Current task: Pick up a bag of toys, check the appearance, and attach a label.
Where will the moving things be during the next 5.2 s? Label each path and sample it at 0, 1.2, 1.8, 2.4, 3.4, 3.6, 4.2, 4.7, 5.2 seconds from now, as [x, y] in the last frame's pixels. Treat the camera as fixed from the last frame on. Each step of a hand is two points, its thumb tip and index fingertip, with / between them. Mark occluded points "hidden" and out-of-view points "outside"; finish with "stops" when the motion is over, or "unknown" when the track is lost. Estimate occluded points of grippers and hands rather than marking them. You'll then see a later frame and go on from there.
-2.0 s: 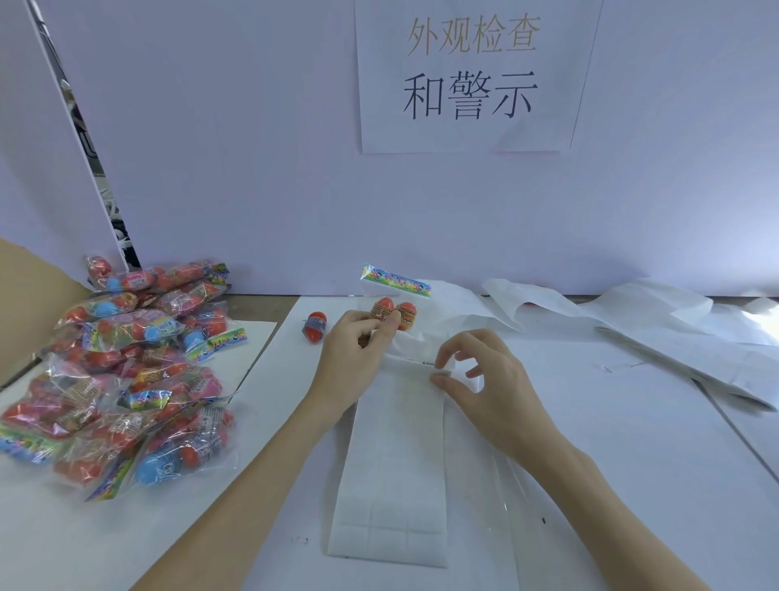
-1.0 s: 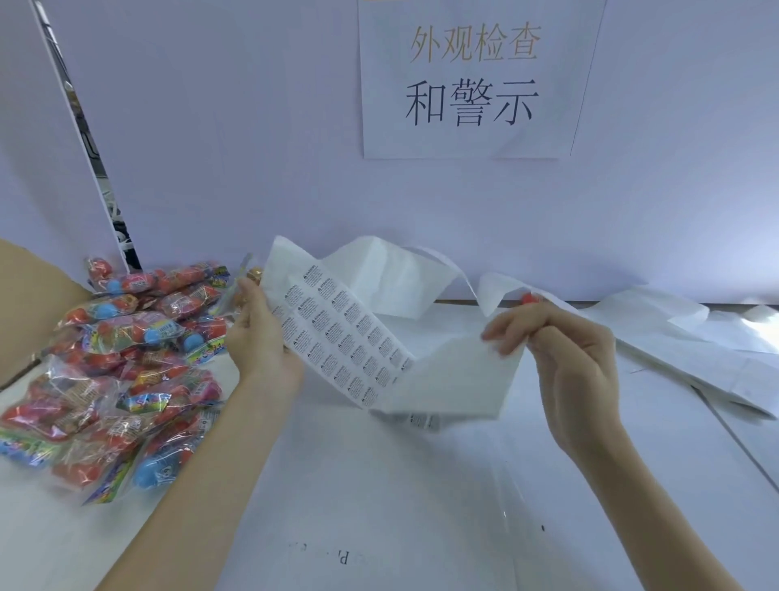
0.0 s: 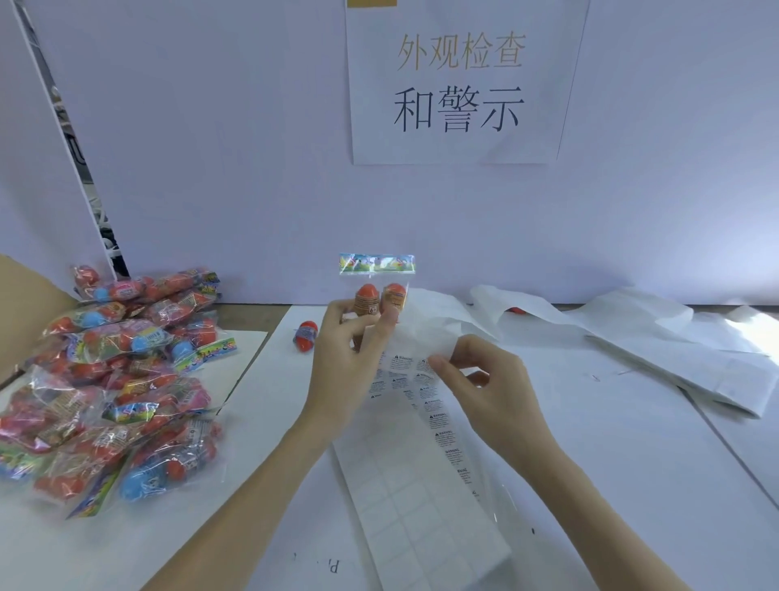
clear bag of red toy eggs: [379, 296] [392, 305] [404, 305] [403, 314] [395, 322] [408, 325] [417, 325] [420, 327] [412, 324]
small white warning label: hidden [446, 351] [455, 345] [438, 355] [457, 332] [440, 348] [445, 348] [449, 346] [432, 354]
left hand: [394, 307]/[403, 320] [421, 367]/[408, 328] [418, 353]/[415, 334] [411, 343]/[414, 357] [411, 340]/[397, 275] [415, 355]/[409, 284] [401, 360]/[410, 295] [405, 358]/[413, 298] [424, 352]/[410, 292]
right hand: [433, 360]/[437, 373] [446, 358]/[439, 336] [455, 350]/[450, 347] [434, 359]/[432, 353] [469, 339]/[466, 313] [453, 349]/[450, 319] [456, 346]/[456, 319] [462, 346]/[464, 312] [443, 354]/[455, 318]

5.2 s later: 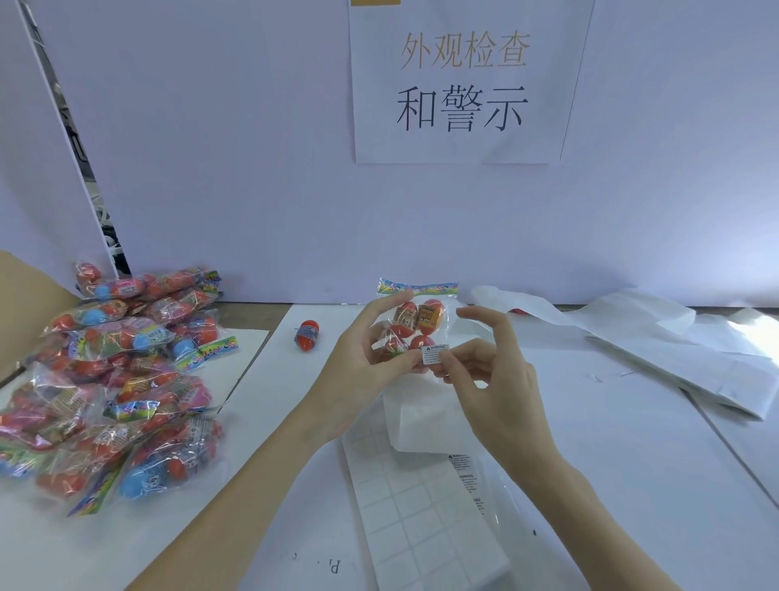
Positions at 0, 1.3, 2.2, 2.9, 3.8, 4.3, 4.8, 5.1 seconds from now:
clear bag of red toy eggs: [414, 324] [419, 320] [441, 322] [477, 329] [454, 316] [466, 312] [441, 326] [451, 322]
left hand: [425, 352]/[412, 291] [425, 337]/[412, 284] [439, 345]/[413, 284] [460, 371]/[455, 335] [398, 332]/[407, 338] [392, 327]/[399, 322] [410, 335]/[399, 352] [399, 332]/[409, 330]
right hand: [445, 354]/[457, 318] [447, 333]/[441, 336] [457, 342]/[448, 346] [457, 330]/[455, 330] [456, 333]/[461, 312] [472, 335]/[461, 322] [456, 332]/[445, 333] [459, 334]/[453, 335]

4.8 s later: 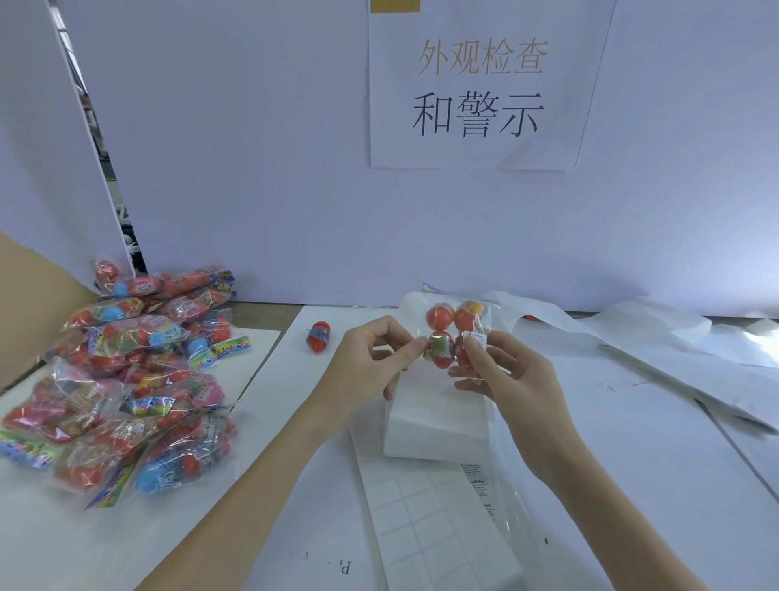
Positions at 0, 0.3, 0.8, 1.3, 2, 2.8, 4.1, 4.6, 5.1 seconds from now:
clear bag of red and blue toy eggs: [208, 336] [208, 336] [208, 336] [236, 305] [434, 355] [430, 352] [447, 328] [424, 363] [434, 362]
left hand: [423, 338]/[411, 355] [411, 335]/[422, 333] [291, 318]/[278, 299] [285, 310]/[255, 291] [413, 328]/[419, 316] [387, 321]/[393, 324] [416, 329]/[412, 343] [408, 317]/[419, 317] [403, 316]/[420, 329]
right hand: [469, 337]/[458, 338] [472, 338]/[465, 339] [586, 286]/[519, 266] [505, 322]/[461, 322] [469, 343]/[446, 342] [462, 350]/[457, 344] [469, 355]/[499, 301] [461, 372]/[452, 330] [489, 331]/[460, 335]

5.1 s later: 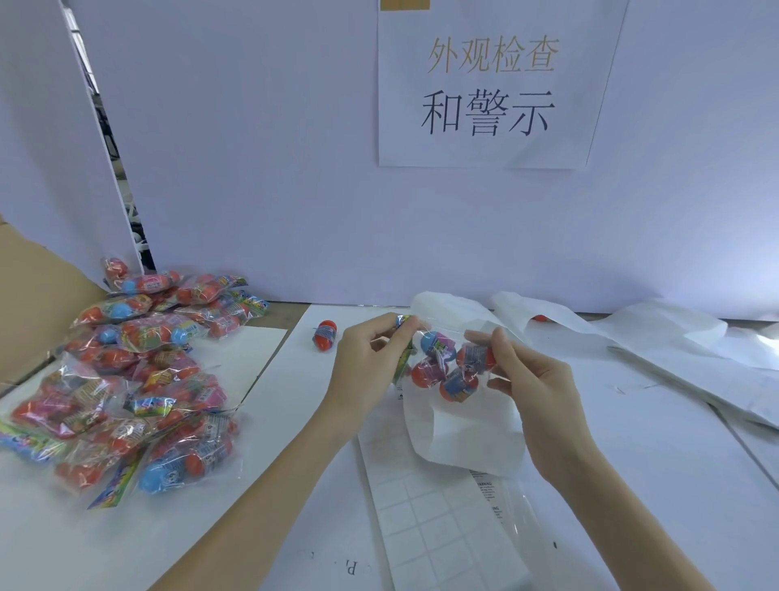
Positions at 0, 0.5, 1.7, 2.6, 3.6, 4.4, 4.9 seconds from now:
clear bag of red and blue toy eggs: [443, 362] [418, 348] [447, 384] [441, 369] [439, 363] [441, 383] [451, 348]
left hand: [411, 315]/[428, 328] [397, 300]/[390, 311] [433, 334]/[434, 338] [419, 326]/[414, 336] [409, 318]/[413, 324] [410, 327]/[414, 330] [412, 336]/[419, 329]
right hand: [498, 331]/[469, 335] [454, 361]/[447, 340] [470, 353]/[461, 352] [481, 334]/[460, 345] [472, 344]/[455, 366] [478, 340]/[472, 360] [502, 352]/[498, 354]

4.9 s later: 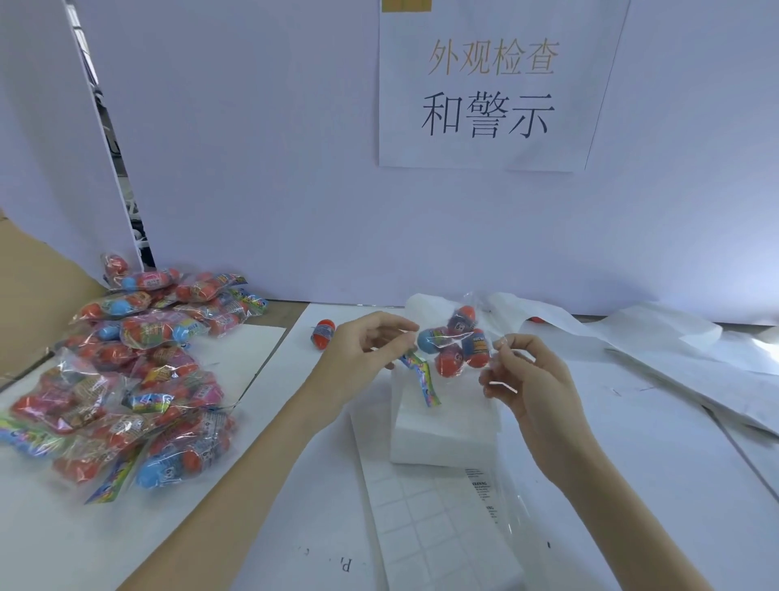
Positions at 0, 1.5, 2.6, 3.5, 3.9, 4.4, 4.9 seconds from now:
clear bag of red and blue toy eggs: [448, 349] [432, 354] [448, 399] [447, 395] [448, 400] [449, 396] [454, 344]
left hand: [410, 336]/[416, 329] [410, 334]/[416, 323] [429, 329]/[433, 336] [406, 345]/[428, 329] [423, 345]/[426, 341] [416, 341]/[429, 332] [442, 347]/[440, 334]
right hand: [499, 353]/[494, 355] [469, 342]/[452, 344] [475, 337]/[458, 380] [490, 335]/[458, 371] [484, 339]/[450, 375] [482, 346]/[449, 368] [480, 365]/[463, 390]

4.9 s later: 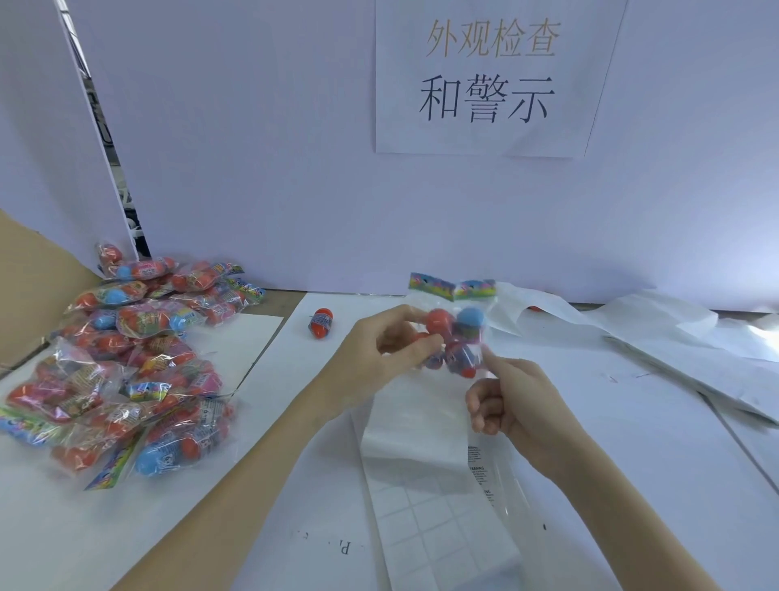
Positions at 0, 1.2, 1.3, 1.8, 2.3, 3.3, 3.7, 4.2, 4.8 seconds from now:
clear bag of red and blue toy eggs: [452, 331] [426, 352] [423, 349] [346, 319] [410, 333] [382, 335] [393, 343] [392, 343] hidden
left hand: [440, 335]/[438, 322] [407, 304]/[421, 312] [399, 299]/[413, 309] [303, 287]/[312, 255] [435, 339]/[438, 315] [414, 318]/[410, 342] [427, 319]/[434, 337] [430, 331]/[423, 357] [424, 317]/[405, 364]
right hand: [478, 352]/[461, 377] [449, 353]/[456, 374] [449, 349]/[455, 369] [425, 400]/[420, 382] [475, 336]/[479, 344] [479, 330]/[476, 350] [486, 332]/[477, 344] [481, 332]/[474, 359] [464, 340]/[464, 350]

